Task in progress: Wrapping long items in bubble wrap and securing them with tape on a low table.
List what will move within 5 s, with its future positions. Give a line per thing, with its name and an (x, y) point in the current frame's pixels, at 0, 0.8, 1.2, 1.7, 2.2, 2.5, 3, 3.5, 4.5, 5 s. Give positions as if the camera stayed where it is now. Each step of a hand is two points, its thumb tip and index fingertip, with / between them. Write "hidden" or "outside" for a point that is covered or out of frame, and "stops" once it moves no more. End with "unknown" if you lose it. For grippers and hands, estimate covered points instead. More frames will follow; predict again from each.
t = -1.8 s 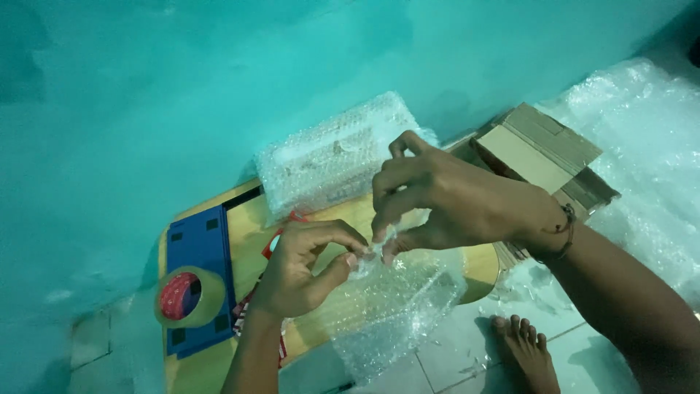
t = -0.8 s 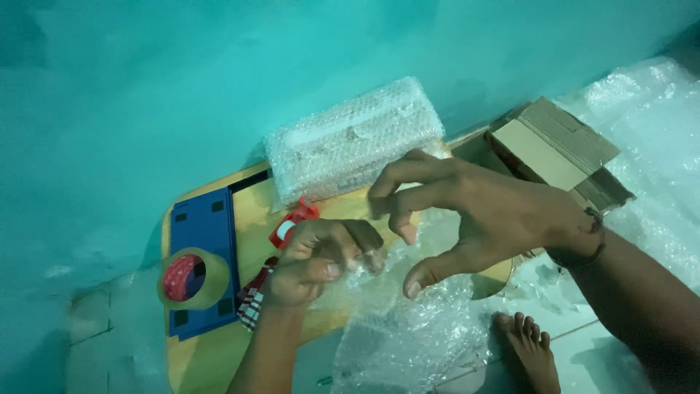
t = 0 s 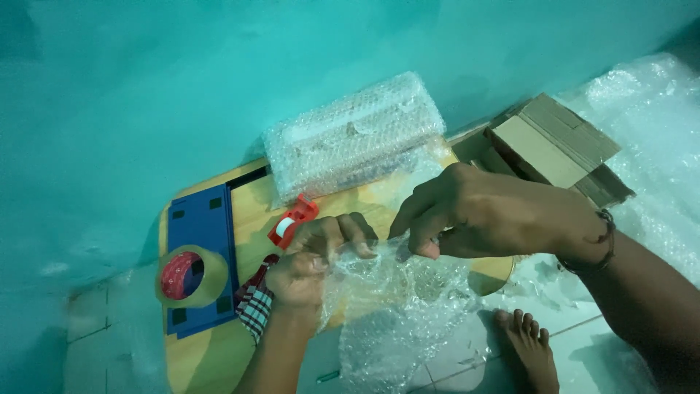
loose clear bubble wrap sheet: (399, 306) (395, 242) (391, 235) (398, 237) (398, 230) (400, 233) (399, 227) (398, 228) (395, 218) (415, 255)
left hand: (320, 269)/(332, 259) (367, 347)/(386, 340) outside/(438, 378) (437, 363)/(423, 377) (414, 367)/(434, 358) (421, 363)/(424, 355) (420, 341)/(429, 345) (409, 347)/(426, 341) (427, 373)/(440, 340) (378, 182)/(391, 157)
right hand: (439, 251)/(433, 258) (430, 157)/(429, 139) (431, 156)/(428, 136) (435, 159)/(435, 138) (440, 156)/(435, 132) (443, 162)/(424, 105) (438, 163)/(425, 115) (430, 150)/(418, 114) (469, 168)/(441, 136) (486, 197)/(467, 162)

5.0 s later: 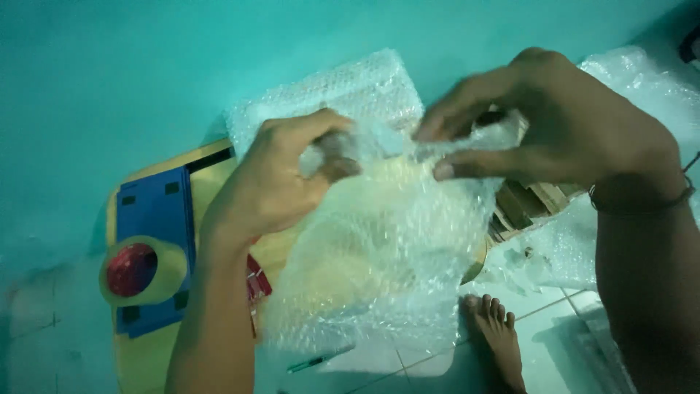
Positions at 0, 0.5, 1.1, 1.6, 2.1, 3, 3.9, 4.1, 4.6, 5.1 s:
loose clear bubble wrap sheet: (381, 246) (332, 187) (341, 158) (437, 204) (402, 250) (407, 245) (391, 269) stops
left hand: (341, 169)/(354, 140) (228, 119)/(219, 107) (368, 201)/(362, 162) (415, 242)/(407, 203) (388, 157)/(391, 138) (375, 192)/(396, 146) (385, 218)/(412, 157) (396, 229)/(407, 158) (392, 230)/(405, 155) (386, 207)/(402, 153)

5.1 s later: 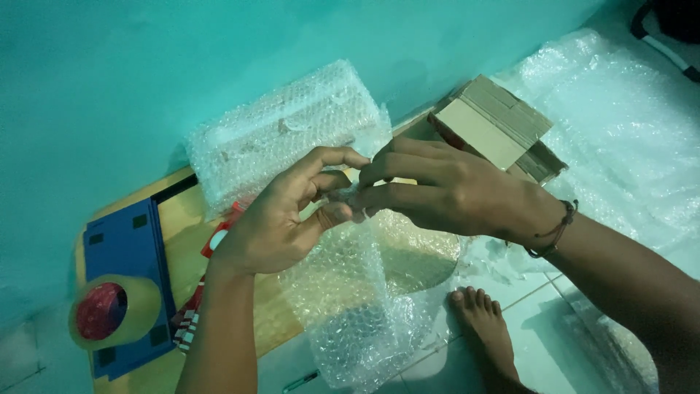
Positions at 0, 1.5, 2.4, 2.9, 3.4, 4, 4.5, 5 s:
loose clear bubble wrap sheet: (366, 279) (359, 274) (359, 274) (351, 272) (356, 290) (372, 271) (375, 257) (359, 259)
left hand: (353, 215)/(363, 161) (339, 195)/(342, 168) (334, 195)/(337, 162) (331, 194)/(330, 166) (360, 235)/(355, 191) (364, 240)/(346, 232) (350, 217)/(349, 200) (345, 231)/(327, 191)
right hand: (382, 201)/(362, 200) (404, 206)/(365, 205) (378, 199)/(363, 191) (377, 220)/(366, 210) (393, 216)/(379, 217) (377, 194)/(379, 174) (384, 154)/(391, 118) (390, 199)/(369, 146)

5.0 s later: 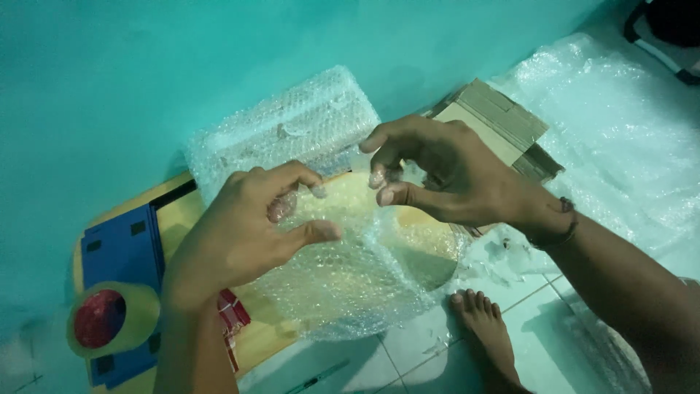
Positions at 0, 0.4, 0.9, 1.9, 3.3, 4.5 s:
loose clear bubble wrap sheet: (355, 263) (366, 265) (364, 266) (376, 291) (387, 270) (384, 256)
left hand: (341, 235)/(323, 195) (365, 196)/(358, 170) (356, 180)/(351, 195) (363, 219)/(374, 193) (303, 216)/(317, 220) outside
right hand: (386, 202)/(365, 150) (374, 206)/(372, 144) (382, 226)/(387, 216) (405, 222)/(448, 223) (388, 203)/(437, 204) (402, 146)/(416, 130)

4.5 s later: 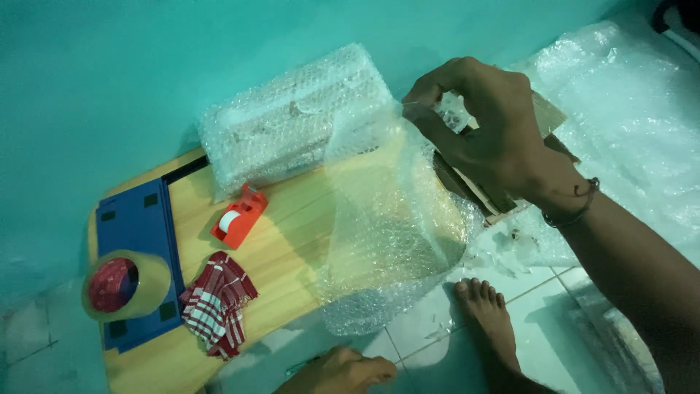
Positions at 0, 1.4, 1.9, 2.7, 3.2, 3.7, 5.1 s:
loose clear bubble wrap sheet: (388, 224) (391, 219) (392, 218) (390, 237) (369, 225) (367, 234) (373, 227)
right hand: (412, 117)/(426, 99) (387, 107)/(399, 90) (384, 105)/(394, 88) (365, 159)/(372, 141) (385, 186)/(356, 86) (367, 135)/(355, 126) (413, 125)/(409, 109)

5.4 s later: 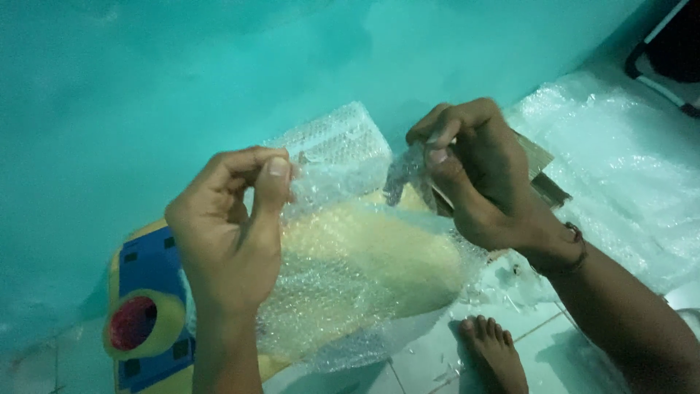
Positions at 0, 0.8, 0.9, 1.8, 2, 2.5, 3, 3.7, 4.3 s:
loose clear bubble wrap sheet: (350, 268) (359, 280) (358, 283) (389, 306) (393, 306) (389, 299) (378, 292) (382, 303) (392, 322)
left hand: (285, 167)/(283, 160) (323, 203)/(322, 210) (322, 216)/(315, 223) (368, 259)/(341, 199) (363, 248)/(334, 204) (337, 253)/(316, 230) (328, 262)/(332, 217) (337, 246)/(354, 231) (264, 171)/(253, 159)
right hand: (432, 166)/(436, 143) (366, 221)/(370, 209) (369, 227)/(372, 210) (388, 253)/(387, 244) (382, 254)/(381, 243) (383, 251)/(378, 238) (375, 249)/(362, 222) (363, 264)/(354, 250) (372, 278)/(363, 280)

